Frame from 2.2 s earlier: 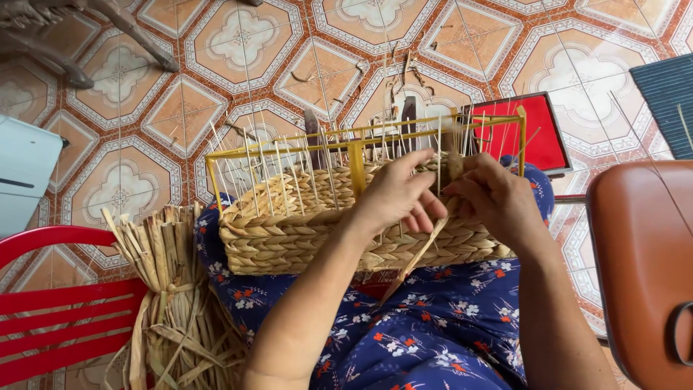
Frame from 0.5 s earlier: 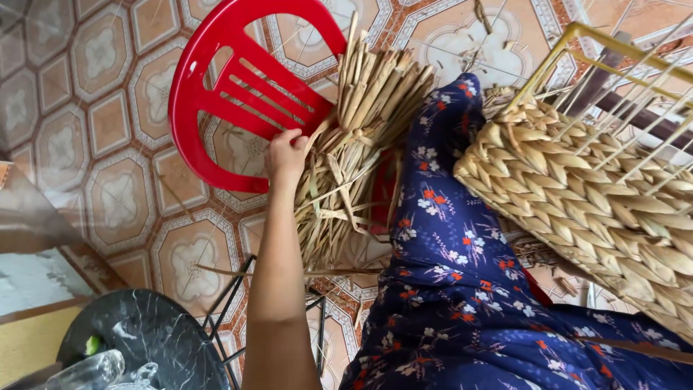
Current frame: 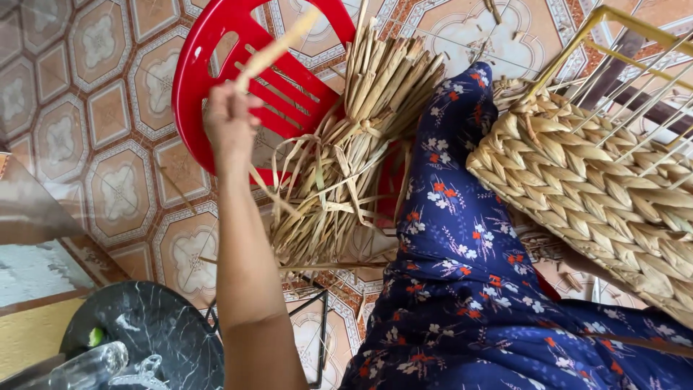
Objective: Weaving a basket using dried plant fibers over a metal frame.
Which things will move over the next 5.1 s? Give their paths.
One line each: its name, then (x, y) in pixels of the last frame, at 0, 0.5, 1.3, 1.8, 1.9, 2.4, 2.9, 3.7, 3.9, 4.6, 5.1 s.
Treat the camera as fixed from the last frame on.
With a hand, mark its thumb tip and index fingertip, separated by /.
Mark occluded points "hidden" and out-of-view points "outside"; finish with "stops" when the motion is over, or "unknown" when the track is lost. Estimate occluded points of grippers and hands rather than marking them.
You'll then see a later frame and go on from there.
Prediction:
long dried fiber strand: (245, 82) (657, 288) outside (684, 312) outside outside outside (687, 388) (631, 331) (647, 261) (650, 252)
left hand: (241, 93)/(247, 88) (512, 258)/(527, 242) (662, 324)/(669, 282) outside outside outside (666, 333)/(664, 333) outside (637, 340)/(648, 328) (559, 249)/(580, 226) outside

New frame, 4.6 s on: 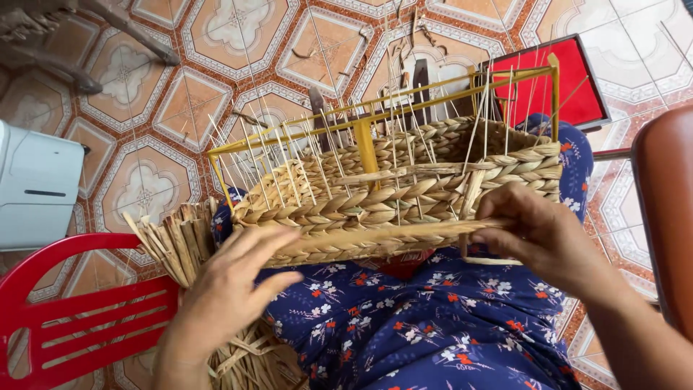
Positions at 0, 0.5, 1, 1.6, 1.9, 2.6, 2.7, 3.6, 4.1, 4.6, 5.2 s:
long dried fiber strand: (346, 237) (329, 239) (312, 242) (295, 236) (303, 249) (362, 247) (373, 243) (407, 234) (353, 204) (391, 193) (310, 215)
short tapered fiber strand: (465, 244) (465, 244) (465, 244) (465, 244) (451, 245) (403, 175) (374, 194) (396, 174) (366, 115) stops
left hand: (294, 278)/(295, 254) (463, 225)/(462, 178) (460, 175)/(464, 154) (462, 186)/(451, 173) (455, 185)/(447, 172) (419, 182)/(413, 181) (382, 148)/(418, 164) (402, 179)/(390, 164) (419, 205)/(415, 190) (398, 211)/(396, 189) (408, 172)/(407, 148)
right hand: (478, 241)/(472, 224) (468, 216)/(468, 200) (474, 173)/(475, 157) (479, 204)/(488, 195) (470, 160)/(474, 154) (445, 184)/(439, 162) (444, 176)/(442, 160) (437, 174)/(432, 163) (441, 155)/(438, 161) (429, 176)/(418, 154) (435, 162)/(438, 152)

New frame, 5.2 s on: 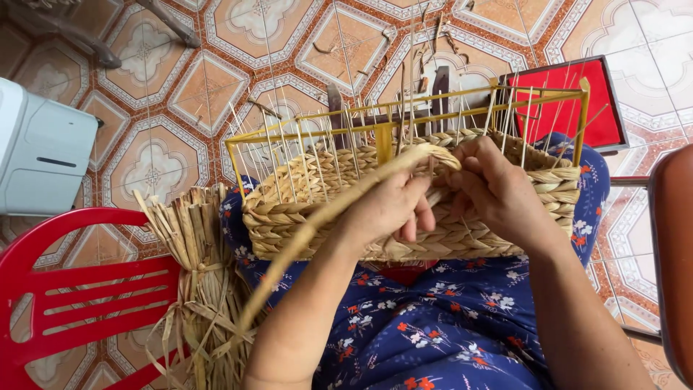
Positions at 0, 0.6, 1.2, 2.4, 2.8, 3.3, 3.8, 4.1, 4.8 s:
long dried fiber strand: (325, 214) (298, 240) (328, 245) (326, 252) (321, 296) (320, 210) (305, 247) (277, 288) (327, 233)
left hand: (427, 181)/(427, 157) (443, 184)/(469, 150) (438, 197)/(423, 193) (429, 168)/(419, 170) (423, 206)/(412, 203) (337, 220)/(316, 226) (408, 228)/(397, 224) (359, 248)/(350, 263) (439, 196)/(432, 194)
right hand: (455, 174)/(458, 164) (449, 172)/(447, 176) (444, 178)/(440, 163) (452, 173)/(446, 169) (450, 176)/(445, 171) (442, 172)/(445, 170) (450, 207)/(438, 175) (437, 211)/(427, 178) (447, 177)/(442, 174)

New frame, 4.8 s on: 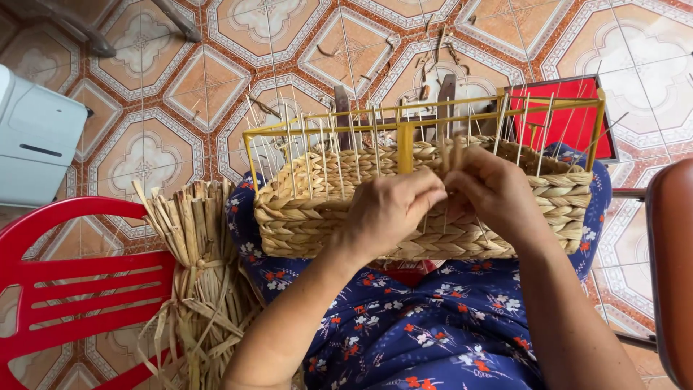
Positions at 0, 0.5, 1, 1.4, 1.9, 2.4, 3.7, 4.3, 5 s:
long dried fiber strand: (330, 227) (323, 200) (306, 240) (267, 208) (325, 118) (332, 112) (504, 83) (495, 117) (481, 118)
left hand: (443, 193)/(436, 191) (411, 189)/(397, 189) (395, 209)/(405, 177) (391, 202)/(379, 183) (410, 205)/(402, 195) (395, 164)/(393, 158) (395, 161)/(390, 152) (362, 180)/(372, 177) (358, 185)/(365, 181)
right hand: (450, 175)/(445, 173) (435, 189)/(438, 167) (443, 202)/(450, 163) (415, 204)/(415, 176) (428, 181)/(438, 166) (436, 216)/(424, 164) (430, 225)/(421, 195) (434, 217)/(421, 196) (428, 229)/(422, 204)

